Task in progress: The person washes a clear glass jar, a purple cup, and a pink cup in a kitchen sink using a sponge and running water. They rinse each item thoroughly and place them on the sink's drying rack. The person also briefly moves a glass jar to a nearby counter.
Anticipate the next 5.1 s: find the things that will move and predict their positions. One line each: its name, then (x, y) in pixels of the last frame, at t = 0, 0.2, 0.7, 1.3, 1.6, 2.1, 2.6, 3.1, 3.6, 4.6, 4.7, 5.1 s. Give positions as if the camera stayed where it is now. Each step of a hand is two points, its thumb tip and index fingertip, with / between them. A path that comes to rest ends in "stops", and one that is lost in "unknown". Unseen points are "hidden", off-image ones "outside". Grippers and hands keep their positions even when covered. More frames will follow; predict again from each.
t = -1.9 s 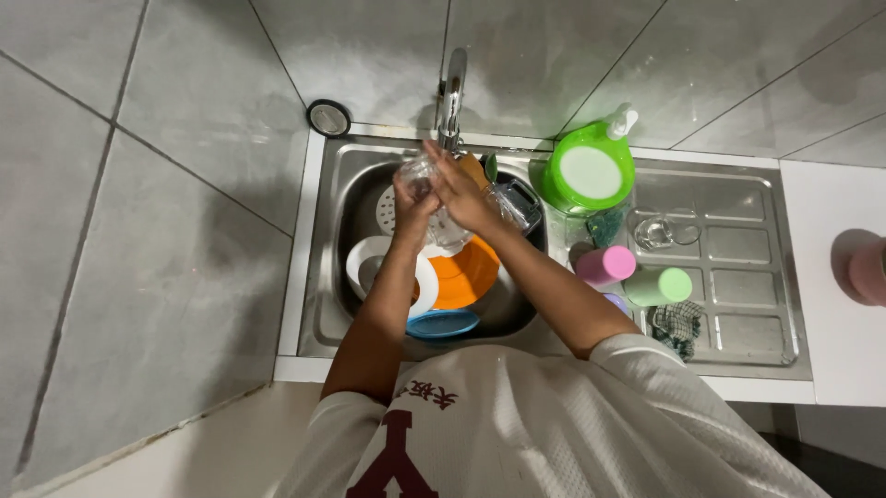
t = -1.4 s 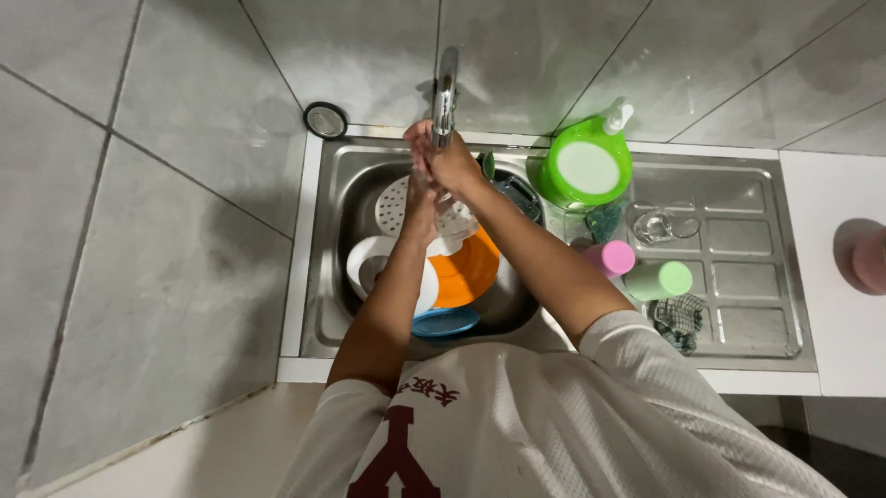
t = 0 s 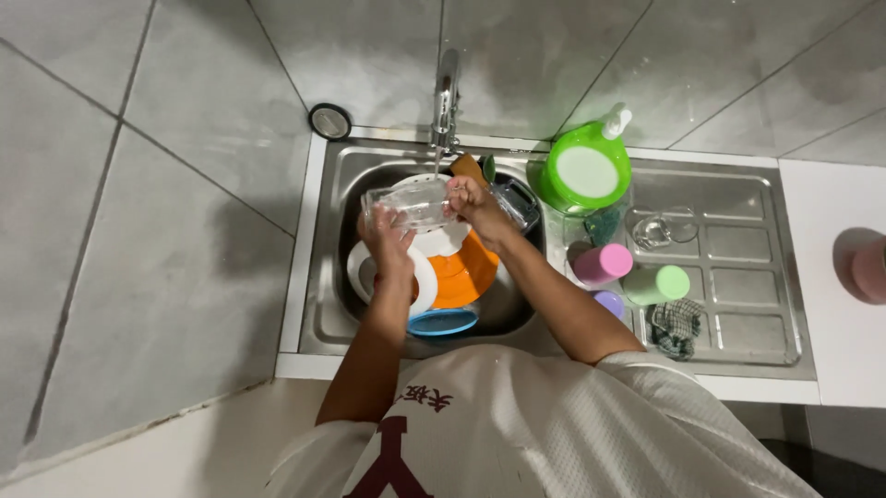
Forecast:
clear glass jar: (411, 208) (410, 213) (411, 214) (414, 215) (412, 209) (423, 205) (411, 211) (387, 216) (369, 228) (380, 230) (378, 227) (422, 199)
left hand: (381, 207)/(364, 205) (362, 220)/(369, 217) (389, 235)/(373, 216) (394, 233)/(386, 216) (390, 228)/(385, 219) (376, 227)/(379, 214) (409, 227)/(381, 210) (398, 225)/(347, 194) (378, 232)/(329, 210) (383, 231)/(341, 213) (384, 230)/(351, 211) (395, 198)/(389, 194)
right hand: (451, 198)/(448, 187) (441, 190)/(439, 181) (436, 190)/(429, 192) (437, 191)/(433, 197) (438, 192)/(436, 192) (437, 196)/(448, 195) (445, 188)/(443, 197) (435, 176)/(420, 190) (413, 173)/(408, 173) (414, 188)/(415, 182) (415, 180)/(414, 183) (454, 202)/(467, 195)

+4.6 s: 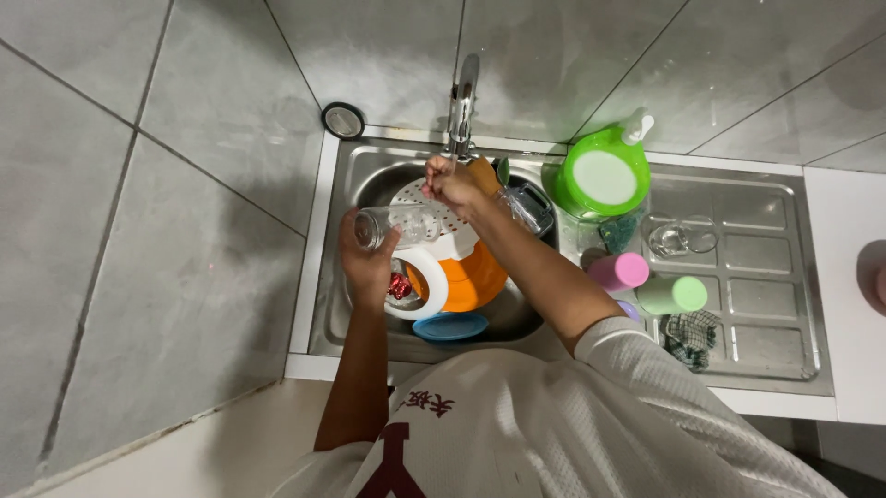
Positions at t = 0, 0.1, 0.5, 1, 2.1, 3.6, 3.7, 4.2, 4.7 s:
clear glass jar: (395, 227) (393, 224) (437, 195) (512, 208) (459, 233) (452, 200) (462, 217) (463, 202) (448, 218)
left hand: (398, 228)/(356, 209) (399, 227)/(366, 206) (409, 194)/(403, 189) (453, 174)/(460, 180) (455, 226)/(459, 204) (471, 230)/(432, 190) (467, 230)/(442, 194) (481, 238)/(440, 194) (448, 215)/(440, 204)
right hand: (429, 183)/(430, 177) (430, 175)/(430, 178) (470, 199)/(484, 192) (522, 219)/(539, 201) (452, 178)/(456, 192) (453, 203)/(469, 158) (460, 202)/(469, 162) (451, 212)/(469, 155) (454, 148)/(436, 163)

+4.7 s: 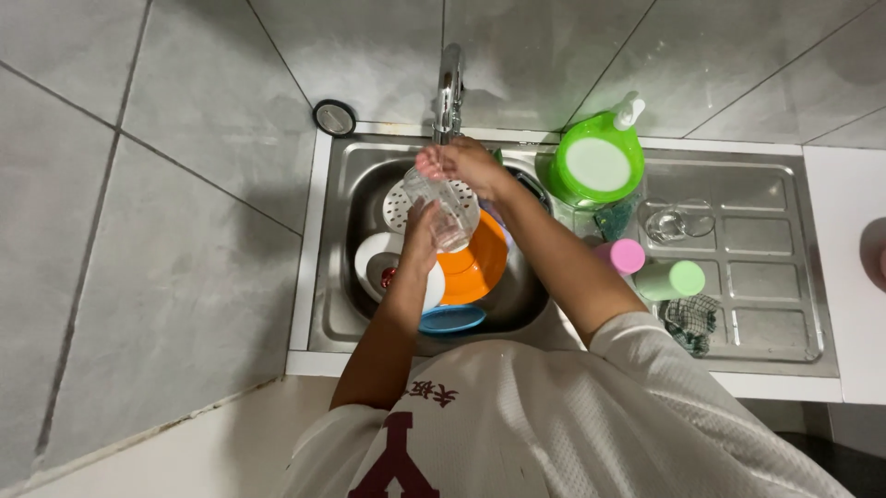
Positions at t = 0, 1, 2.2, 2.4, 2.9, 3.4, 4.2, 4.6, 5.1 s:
clear glass jar: (438, 209) (424, 205) (461, 197) (468, 202) (480, 205) (465, 196) (440, 212) (437, 210) (432, 189)
left hand: (437, 206)/(429, 195) (405, 181)/(429, 168) (421, 166)/(429, 167) (430, 169)/(440, 172) (453, 166)/(462, 176) (431, 178)/(426, 170) (446, 214)/(435, 200) (452, 230)/(428, 198) (451, 228)/(397, 178)
right hand: (436, 137)/(421, 154) (405, 178)/(409, 176) (474, 221)/(488, 185) (494, 213)/(498, 195) (495, 233)/(511, 197) (494, 209)/(496, 202) (418, 158)/(431, 175) (429, 158)/(442, 176) (420, 191)/(432, 181)

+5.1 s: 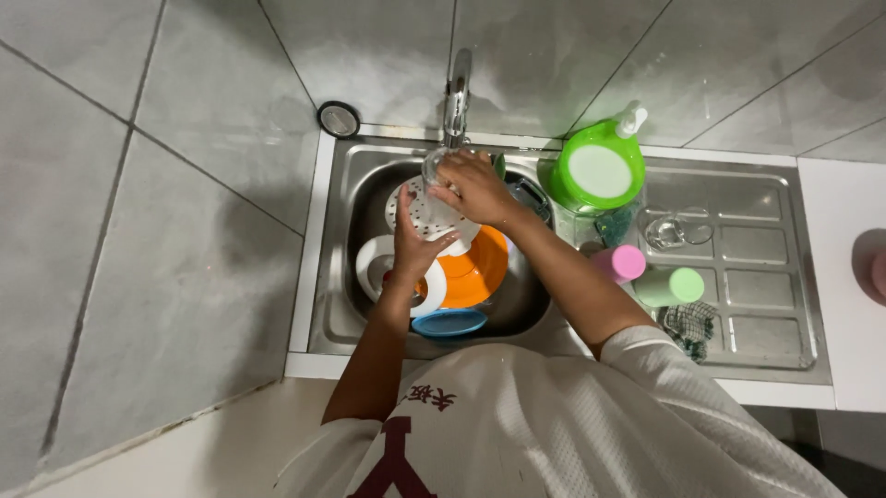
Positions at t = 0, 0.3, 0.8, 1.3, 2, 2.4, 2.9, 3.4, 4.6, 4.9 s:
clear glass jar: (440, 195) (440, 207) (445, 230) (431, 241) (452, 237) (467, 243) (491, 245) (482, 228) (528, 231) (531, 230)
green checkered cloth: (688, 329) (688, 329) (688, 329) (688, 329) (688, 329) (688, 329) (661, 306) (746, 285) (556, 214) (542, 202)
left hand: (458, 234)/(405, 183) (462, 231)/(414, 185) (462, 240)/(424, 203) (423, 228)/(442, 241) (432, 217)/(459, 221) (445, 227)/(471, 223) (470, 231)/(492, 229) (503, 246)/(458, 220) (547, 270)/(509, 214) (555, 274)/(526, 224)
right hand: (429, 197)/(440, 187) (431, 210)/(439, 201) (460, 150)/(471, 150) (466, 148)/(459, 159) (491, 231)/(496, 239) (602, 259)/(600, 235) (646, 315)/(651, 293) (759, 270)/(749, 266) (527, 186)/(539, 209) (522, 182)/(537, 201)

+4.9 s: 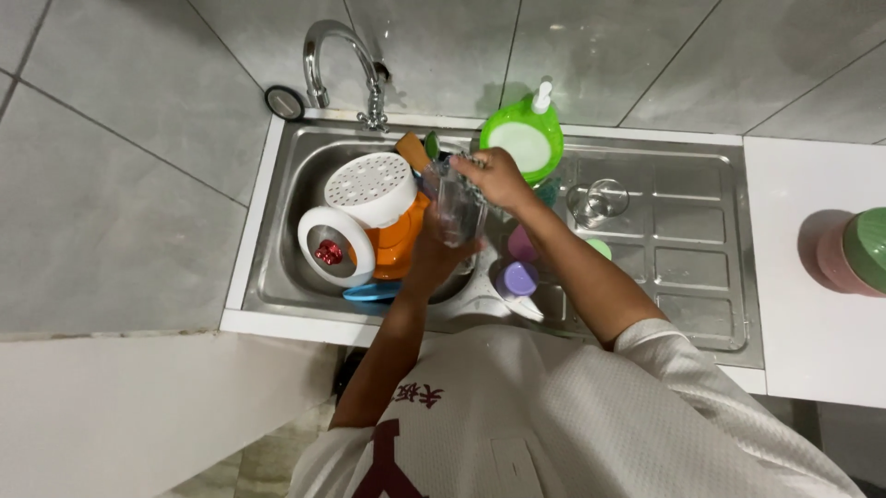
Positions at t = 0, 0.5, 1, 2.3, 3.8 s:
clear glass jar: (458, 205) (437, 201) (432, 202) (446, 213) (411, 206)
green checkered cloth: (467, 177) (465, 225) (465, 218) (474, 216) (454, 250)
left hand: (483, 246)/(455, 200) (447, 217)/(426, 187) (441, 216)/(420, 189) (426, 219)/(433, 204) (429, 217)/(389, 204)
right hand: (453, 162)/(473, 182) (463, 222)/(466, 224) (460, 238)/(459, 209) (463, 197)/(455, 184) (450, 228)/(438, 219)

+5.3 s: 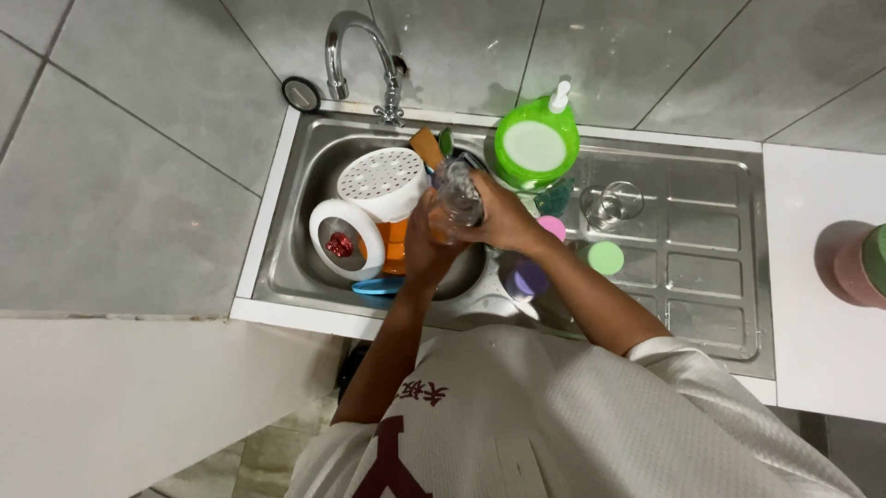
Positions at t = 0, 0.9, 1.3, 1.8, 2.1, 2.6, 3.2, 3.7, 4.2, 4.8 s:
clear glass jar: (458, 192) (412, 186) (434, 192) (436, 190) (435, 197) (426, 205) (437, 222) (426, 215) (426, 210) (640, 351)
green checkered cloth: (468, 205) (459, 227) (473, 242) (474, 234) (476, 240) (454, 223) (474, 253) (670, 280) (653, 293) (653, 293)
left hand: (472, 238)/(428, 193) (425, 192)/(399, 178) (427, 195)/(404, 169) (428, 191)/(416, 170) (429, 192)/(405, 170) (440, 202)/(397, 184) (441, 224)/(401, 188) (450, 228)/(403, 187) (446, 228)/(413, 184) (622, 368)/(645, 318)
right hand: (452, 233)/(457, 177) (466, 217)/(452, 207) (473, 217)/(458, 212) (478, 215)/(463, 213) (477, 222)/(461, 212) (462, 233)/(453, 210) (472, 209)/(443, 223) (694, 276)/(667, 272) (591, 312)/(618, 302) (675, 461)/(730, 425)

